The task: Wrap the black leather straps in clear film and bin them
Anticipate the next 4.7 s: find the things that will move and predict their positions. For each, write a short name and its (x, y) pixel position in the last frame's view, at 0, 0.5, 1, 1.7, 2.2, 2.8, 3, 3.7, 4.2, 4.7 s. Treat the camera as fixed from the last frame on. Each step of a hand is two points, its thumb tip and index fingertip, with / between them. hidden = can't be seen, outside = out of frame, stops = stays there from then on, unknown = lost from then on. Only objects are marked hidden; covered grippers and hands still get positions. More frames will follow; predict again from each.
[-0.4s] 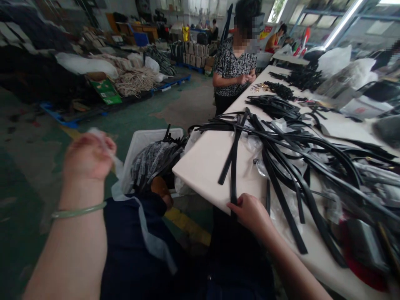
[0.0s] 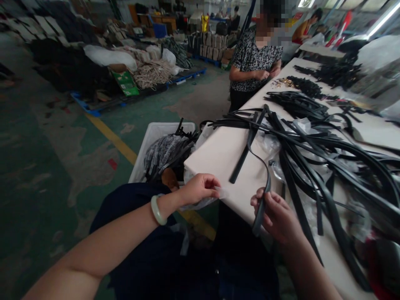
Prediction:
black leather strap: (262, 163) (244, 164) (249, 158) (267, 158) (265, 158) (267, 159) (267, 159) (251, 159) (273, 157) (278, 184)
clear film sleeve: (191, 221) (207, 206) (211, 201) (209, 206) (209, 208) (210, 208) (210, 208) (204, 213) stops
left hand: (222, 198)/(220, 191) (225, 199)/(225, 184) (228, 194)/(225, 194) (227, 202)/(225, 199) (227, 205)/(225, 202) (226, 204)/(225, 201) (227, 202)/(225, 201) (227, 202)/(223, 203) (228, 198)/(227, 198) (228, 201)/(227, 201)
right hand: (263, 196)/(257, 199) (235, 198)/(232, 185) (239, 186)/(234, 191) (244, 176)/(239, 181) (242, 178)/(238, 183) (244, 178)/(241, 184) (244, 178)/(241, 185) (243, 182)/(232, 176) (240, 186)/(230, 176) (247, 189)/(237, 175)

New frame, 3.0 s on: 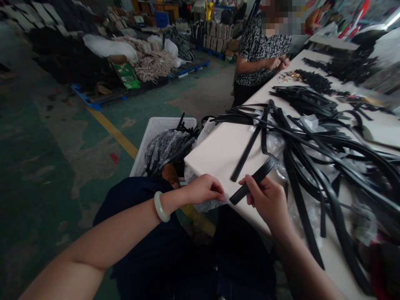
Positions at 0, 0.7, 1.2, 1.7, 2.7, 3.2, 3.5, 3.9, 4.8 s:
black leather strap: (273, 158) (255, 158) (280, 156) (285, 185) (258, 192) (267, 196) (296, 183) (275, 190) (275, 187)
clear film sleeve: (209, 207) (203, 212) (201, 210) (204, 209) (209, 205) (254, 199) (290, 183) (273, 188) (269, 186)
left hand: (227, 202)/(225, 200) (227, 202)/(223, 202) (229, 198)/(228, 197) (229, 202)/(227, 200) (232, 202)/(230, 201) (224, 215)/(237, 200) (215, 217)/(210, 217) (226, 200)/(223, 205) (206, 174)/(205, 176)
right hand: (247, 178)/(243, 184) (245, 182)/(234, 175) (242, 186)/(232, 175) (249, 190)/(239, 174) (277, 186)/(262, 173) (286, 180)/(266, 182) unknown

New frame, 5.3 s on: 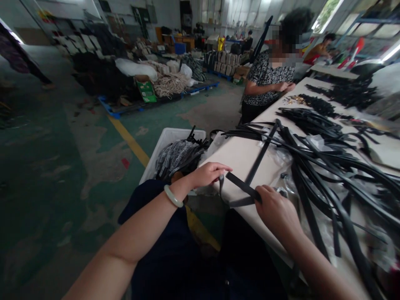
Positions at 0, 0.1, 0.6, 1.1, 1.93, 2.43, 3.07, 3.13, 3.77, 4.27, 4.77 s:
black leather strap: (253, 201) (249, 201) (249, 204) (171, 168) (177, 150) hidden hidden hidden hidden hidden hidden
clear film sleeve: (247, 202) (243, 203) (245, 201) (165, 170) (177, 150) hidden hidden hidden hidden hidden hidden
clear film sleeve: hidden hidden hidden hidden hidden (286, 173) (283, 169) (280, 170) (273, 194) (252, 218) (234, 206)
pile of black leather straps: (325, 182) (325, 182) (325, 182) (325, 182) (325, 182) (354, 189) (343, 186) stops
left hand: (226, 172)/(233, 170) (229, 180)/(239, 173) (205, 161)/(205, 164) (86, 210)/(89, 207) (172, 160)/(169, 163) (246, 184)/(247, 182) (245, 184)/(247, 184) (244, 184)/(248, 181) (265, 211)/(278, 201) (237, 239)/(238, 246) (252, 192)/(244, 200)
right hand: (258, 198)/(258, 199) (255, 198)/(254, 199) (240, 201)/(242, 204) (209, 146)/(201, 154) (269, 219)/(275, 201) (318, 197)/(322, 188) (279, 187)/(283, 175) (272, 190)/(280, 176) (275, 210)/(269, 202) (266, 196)/(276, 183) (242, 234)/(233, 217)

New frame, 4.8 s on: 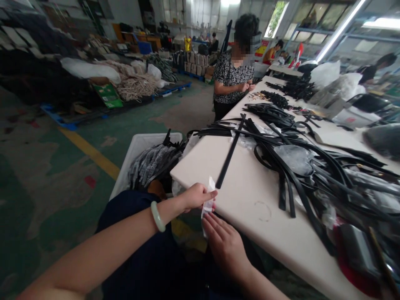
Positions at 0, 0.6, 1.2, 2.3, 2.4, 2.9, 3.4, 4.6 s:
black leather strap: (231, 151) (231, 151) (231, 151) (254, 162) (255, 162) (240, 160) (229, 162) (232, 195)
clear film sleeve: (207, 208) (183, 205) (199, 211) (194, 204) (196, 205) (195, 210) (196, 221) (192, 215)
left hand: (219, 191)/(215, 200) (193, 179)/(190, 183) (212, 205)/(207, 204) (202, 201)/(198, 199) (203, 202)/(200, 200) (206, 207)/(205, 204) (208, 199)/(206, 210) (206, 205)/(207, 212)
right hand: (213, 237)/(203, 222) (182, 237)/(179, 216) (213, 196)/(211, 191) (224, 194)/(225, 189) (220, 197)/(222, 192) (210, 195)/(212, 196) (208, 192)/(203, 190) (237, 181)/(223, 175)

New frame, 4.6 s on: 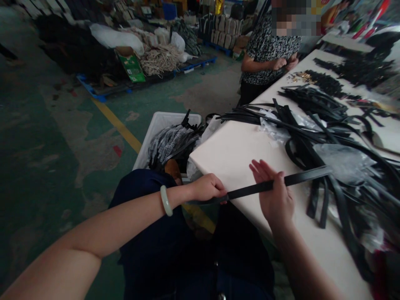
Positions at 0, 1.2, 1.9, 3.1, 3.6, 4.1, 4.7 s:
black leather strap: (253, 189) (269, 185) (283, 196) (272, 207) (168, 166) hidden hidden
clear film sleeve: (209, 202) (251, 183) (277, 194) (274, 207) (176, 166) hidden hidden
left hand: (228, 196)/(227, 203) (220, 184)/(210, 196) (213, 186)/(212, 187) (205, 184)/(213, 180) (81, 192)/(90, 191) (117, 165)/(116, 165) (243, 168)/(237, 163)

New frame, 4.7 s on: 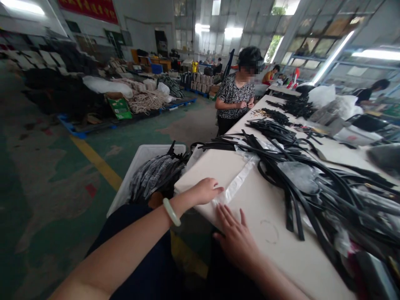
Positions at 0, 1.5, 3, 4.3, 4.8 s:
black leather strap: (288, 193) (292, 191) (236, 182) (214, 212) (224, 203)
clear film sleeve: (238, 181) (215, 206) (192, 220) (199, 221) (225, 205)
left hand: (223, 191)/(218, 187) (233, 188)/(229, 190) (209, 209)/(207, 213) (217, 212)/(213, 216) (206, 231)/(211, 223)
right hand: (218, 231)/(217, 206) (284, 223)/(287, 220) (216, 203)/(210, 193) (228, 205)/(219, 193) (262, 179)/(255, 187)

